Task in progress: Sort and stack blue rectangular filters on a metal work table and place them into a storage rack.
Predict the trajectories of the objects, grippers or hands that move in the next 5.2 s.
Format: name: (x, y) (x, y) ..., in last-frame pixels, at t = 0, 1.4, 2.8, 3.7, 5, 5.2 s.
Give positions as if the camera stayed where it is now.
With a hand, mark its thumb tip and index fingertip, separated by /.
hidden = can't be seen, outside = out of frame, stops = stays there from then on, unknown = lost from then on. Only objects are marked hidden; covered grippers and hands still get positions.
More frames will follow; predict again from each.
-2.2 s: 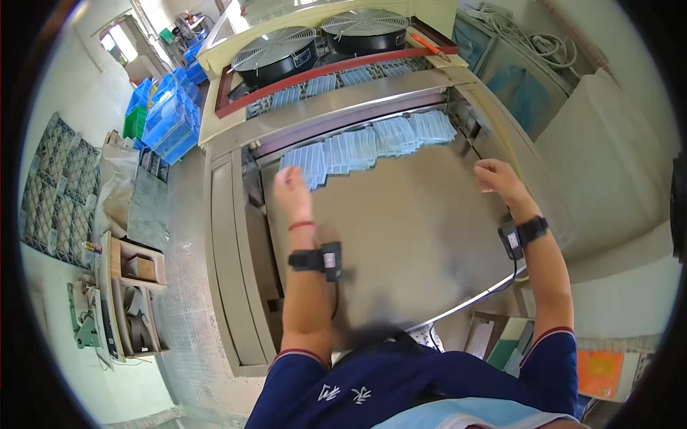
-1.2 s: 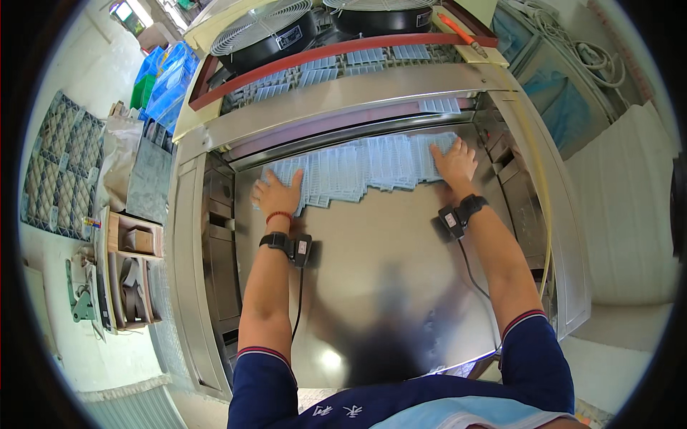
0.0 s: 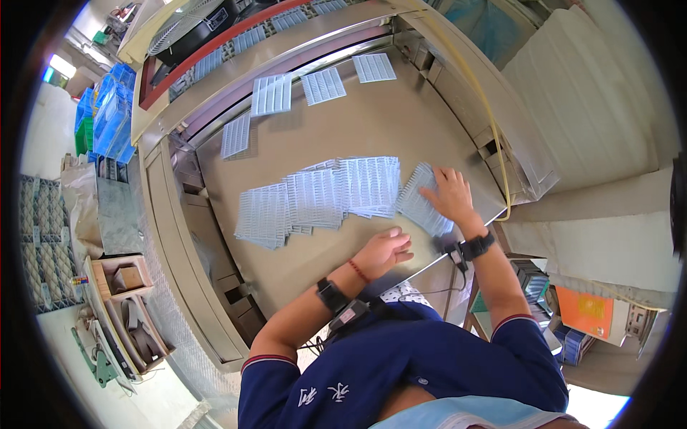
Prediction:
thick stack of blue rectangular filters: (424, 201) (381, 200) (414, 221) (414, 230) (430, 190) (430, 190)
left hand: (406, 234)/(407, 237) (381, 225)/(377, 210) (411, 246)/(378, 189) (413, 245)/(391, 204) (413, 243)/(404, 226) (414, 240)/(404, 224)
right hand: (423, 193)/(434, 169) (390, 195)/(381, 171) (410, 255)/(436, 192) (425, 228)/(422, 213) (427, 231)/(427, 215) (424, 237)/(422, 222)

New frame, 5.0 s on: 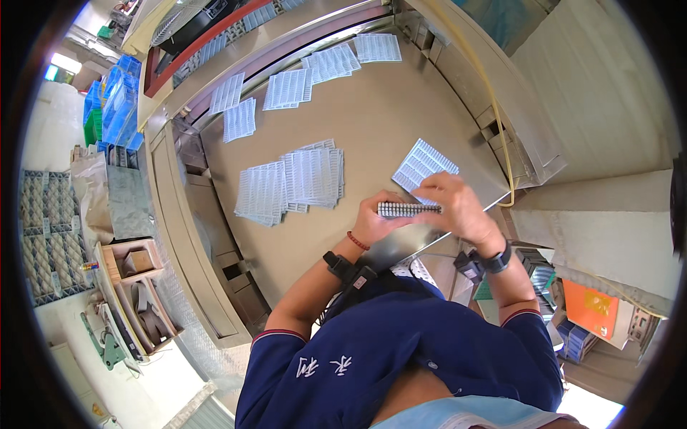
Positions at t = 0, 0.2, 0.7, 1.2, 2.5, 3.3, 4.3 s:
thick stack of blue rectangular filters: (425, 169) (425, 169) (433, 190) (430, 171) stops
stack of blue rectangular filters: (289, 183) (289, 183) (289, 183) (289, 183) (308, 193) (409, 242) (411, 235)
thin stack of blue rectangular filters: (408, 210) (401, 209) (393, 214) (359, 178) (373, 121) stops
left hand: (411, 223)/(402, 206) (412, 221)/(403, 204) (409, 221)/(401, 209) (358, 177)/(344, 155) (293, 190)/(260, 185) unknown
right hand: (423, 212)/(423, 194) (421, 217)/(418, 202) (473, 177)/(475, 164) (456, 150)/(460, 142) (324, 192)/(333, 156) (441, 265)/(441, 253) (436, 257)/(434, 244)

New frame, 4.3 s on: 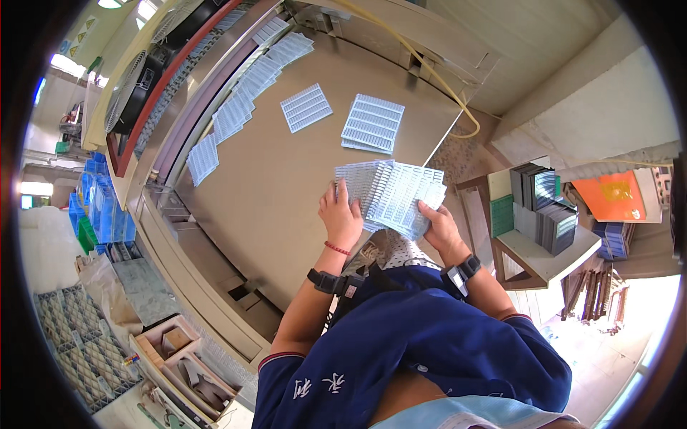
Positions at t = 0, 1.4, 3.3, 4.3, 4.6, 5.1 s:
stack of blue rectangular filters: (390, 195) (318, 203) (324, 199) (334, 197) stops
left hand: (354, 200)/(339, 181) (317, 224)/(282, 197) (342, 207)/(309, 181) (344, 207)/(314, 179) stops
right hand: (421, 204)/(416, 194) (347, 219)/(328, 176) (344, 201)/(325, 176) (339, 185)/(337, 179) (338, 184)/(338, 179) (336, 194)/(332, 183)

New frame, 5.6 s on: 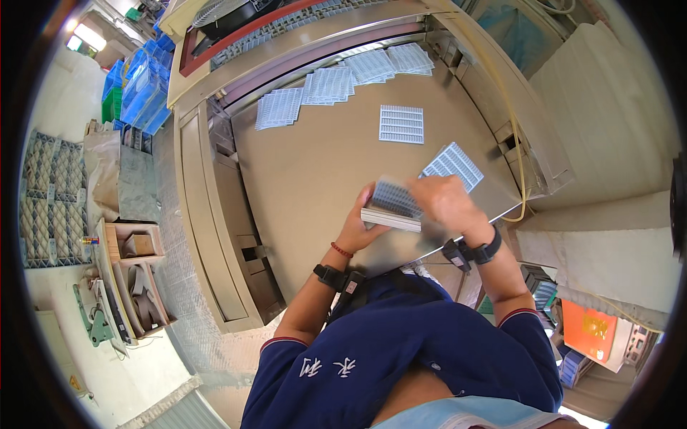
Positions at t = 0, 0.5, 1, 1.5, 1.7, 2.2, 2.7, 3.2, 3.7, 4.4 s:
thick stack of blue rectangular filters: (454, 167) (454, 167) (454, 167) (454, 167) (454, 167) (454, 167) (454, 173) (465, 230) (423, 193) (408, 192)
stack of blue rectangular filters: (391, 217) (394, 220) (389, 217) (376, 186) (378, 146) (400, 126) stops
left hand: (391, 225)/(375, 184) (390, 227)/(386, 214) (393, 225)/(389, 212) (375, 185)/(367, 170) (378, 142)/(367, 130) (399, 123)/(385, 109) (427, 196)/(424, 203) (451, 226)/(444, 208) (396, 212)/(396, 175) (393, 210)/(387, 172)
right hand: (421, 195)/(419, 186) (445, 182)/(445, 174) (404, 227)/(405, 216) (481, 159)/(481, 156) (482, 164)/(485, 157) (501, 204)/(504, 199) (464, 160)/(465, 152) (473, 244)/(475, 231) (414, 222)/(444, 178) (405, 220)/(430, 181)

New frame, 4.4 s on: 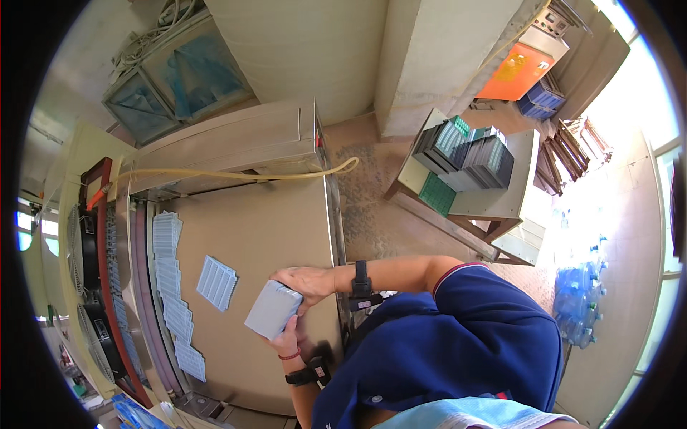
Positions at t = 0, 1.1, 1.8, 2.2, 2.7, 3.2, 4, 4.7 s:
thick stack of blue rectangular filters: (273, 310) (274, 355) (278, 383) (271, 380) (270, 333) (456, 180) (465, 102) (469, 105)
left hand: (293, 313)/(258, 305) (277, 370)/(264, 359) (277, 395)/(276, 389) (272, 393)/(269, 387) (268, 358)/(260, 338) (454, 181)/(439, 166) (460, 102)/(455, 98) (465, 103)/(457, 100)
right hand: (302, 313)/(270, 282) (289, 310)/(281, 291) (231, 256)/(232, 248) (264, 285)/(261, 276) (423, 254)/(417, 247) (500, 198)/(495, 196) (506, 192)/(510, 189) (516, 190)/(519, 185)

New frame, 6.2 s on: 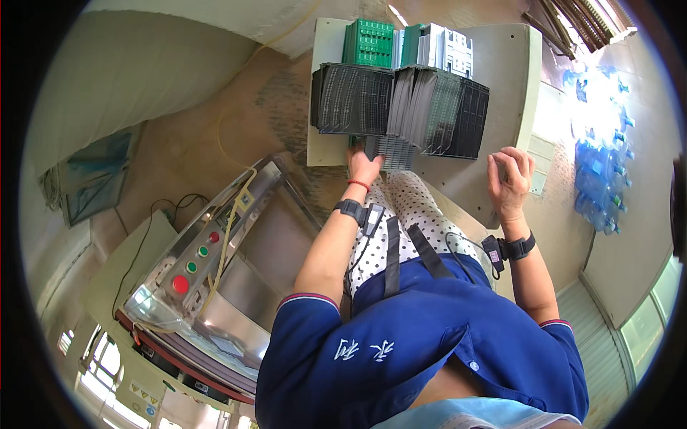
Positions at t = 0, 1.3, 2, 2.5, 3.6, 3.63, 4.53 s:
stack of blue rectangular filters: (226, 346) (226, 346) (226, 346) (226, 346) (255, 352) (254, 352) (289, 363)
left hand: (383, 157)/(363, 141) (300, 347)/(294, 341) (298, 356)/(297, 348) (262, 353)/(263, 346) (258, 340)/(254, 343) (259, 341)/(255, 345) (289, 357)/(287, 353)
right hand: (495, 159)/(499, 157) (318, 320)/(315, 313) (242, 308)/(239, 299) (220, 321)/(209, 315) (256, 333)/(245, 331) (258, 332)/(246, 330) (230, 308)/(222, 303)

